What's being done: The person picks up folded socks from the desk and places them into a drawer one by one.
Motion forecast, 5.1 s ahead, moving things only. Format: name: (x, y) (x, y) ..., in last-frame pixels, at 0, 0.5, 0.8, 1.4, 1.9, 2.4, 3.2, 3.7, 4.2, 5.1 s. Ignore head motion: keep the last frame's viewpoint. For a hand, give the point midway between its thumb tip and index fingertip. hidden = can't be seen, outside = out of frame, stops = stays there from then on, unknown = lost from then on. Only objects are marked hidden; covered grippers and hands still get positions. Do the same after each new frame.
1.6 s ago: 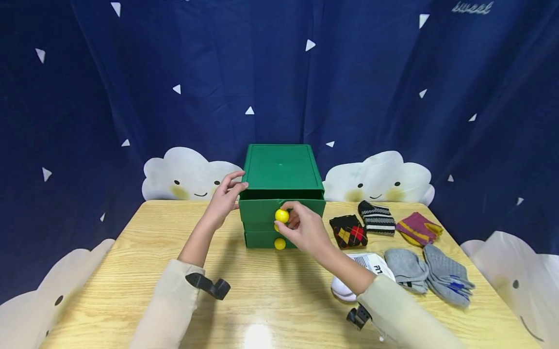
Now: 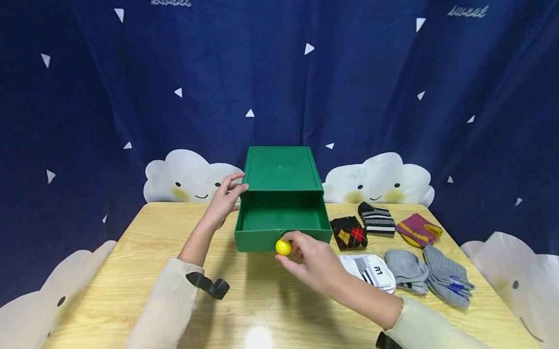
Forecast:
gray socks with blue stripes: (448, 276) (448, 276) (448, 276) (448, 276) (448, 276) (448, 276) (448, 276) (444, 275) (444, 272) (441, 251)
right hand: (282, 251) (296, 239) (323, 218) (388, 196) (425, 212) (454, 241) (462, 268) (458, 275) (462, 258) (457, 236)

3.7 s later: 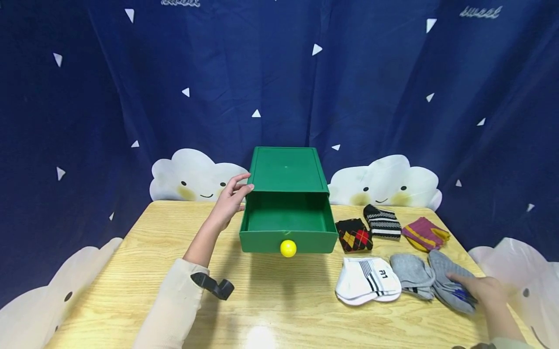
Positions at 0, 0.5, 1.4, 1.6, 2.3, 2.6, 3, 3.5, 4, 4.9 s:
gray socks with blue stripes: (452, 281) (452, 279) (451, 257) (447, 252) (425, 238) (415, 233) (401, 227) (376, 218) (356, 209) (318, 195)
right hand: (465, 281) (470, 264) (466, 241) (462, 236) (442, 217) (431, 210) (410, 200) (383, 189) (361, 179) (322, 168)

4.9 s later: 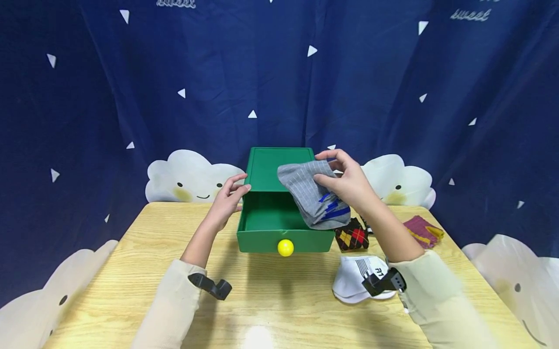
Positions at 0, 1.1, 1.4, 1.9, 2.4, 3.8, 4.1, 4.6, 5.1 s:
gray socks with blue stripes: (315, 194) (283, 205) (279, 207) (273, 218) (272, 220) (273, 211) (273, 208) (278, 206) (278, 206)
right hand: (319, 168) (283, 185) (278, 189) (271, 206) (279, 214) (285, 220) (284, 215) (288, 213) (306, 203)

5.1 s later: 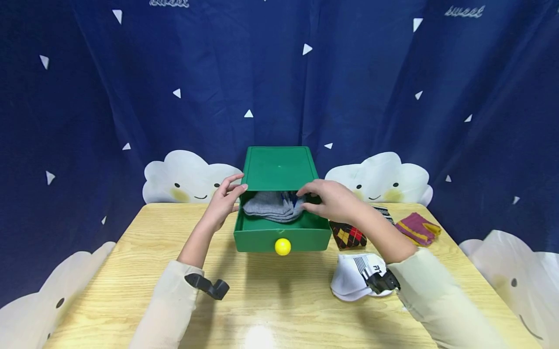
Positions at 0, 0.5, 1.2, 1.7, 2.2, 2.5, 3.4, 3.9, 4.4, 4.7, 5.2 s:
plain light gray socks: (409, 265) (409, 265) (409, 265) (409, 265) (409, 265) (405, 272) (407, 264) (409, 254) (403, 240) (394, 233) (379, 220)
right hand: (302, 202) (336, 199) (382, 228) (405, 250) (410, 258) (409, 265) (409, 252) (410, 238) (406, 224) (398, 216) (382, 203)

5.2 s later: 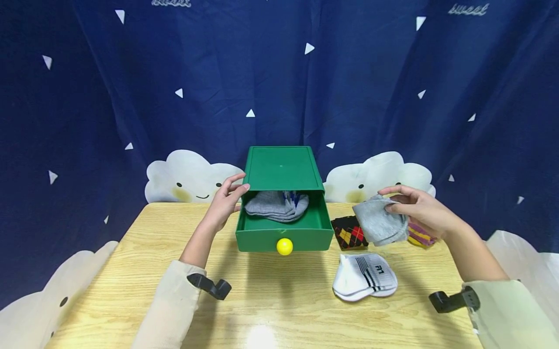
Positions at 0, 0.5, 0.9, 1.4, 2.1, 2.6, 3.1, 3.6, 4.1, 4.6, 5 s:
plain light gray socks: (382, 220) (364, 205) (346, 199) (320, 196) (302, 218) (296, 220) (295, 221) (297, 214) stops
right hand: (385, 203) (366, 186) (347, 179) (322, 176) (289, 210) (287, 214) (289, 210) (299, 206) (293, 239) (282, 251) (283, 242)

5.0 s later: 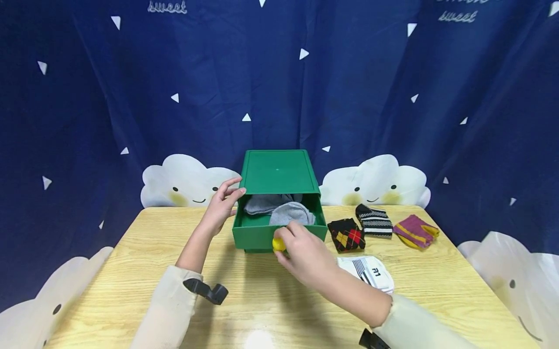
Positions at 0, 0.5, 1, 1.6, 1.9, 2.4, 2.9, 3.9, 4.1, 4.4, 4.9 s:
green drawer with yellow knob: (279, 234) (280, 228) (280, 222) (279, 217) (280, 213) (279, 208) stops
green drawer with yellow knob: hidden hidden hidden (273, 231) (273, 231) (273, 231) (273, 231) (277, 227) (278, 229) (278, 235) (278, 247)
right hand: (279, 245) (281, 237) (282, 230) (279, 224) (279, 221) (279, 213) (280, 210) (278, 230) (278, 233) (279, 240) (280, 257)

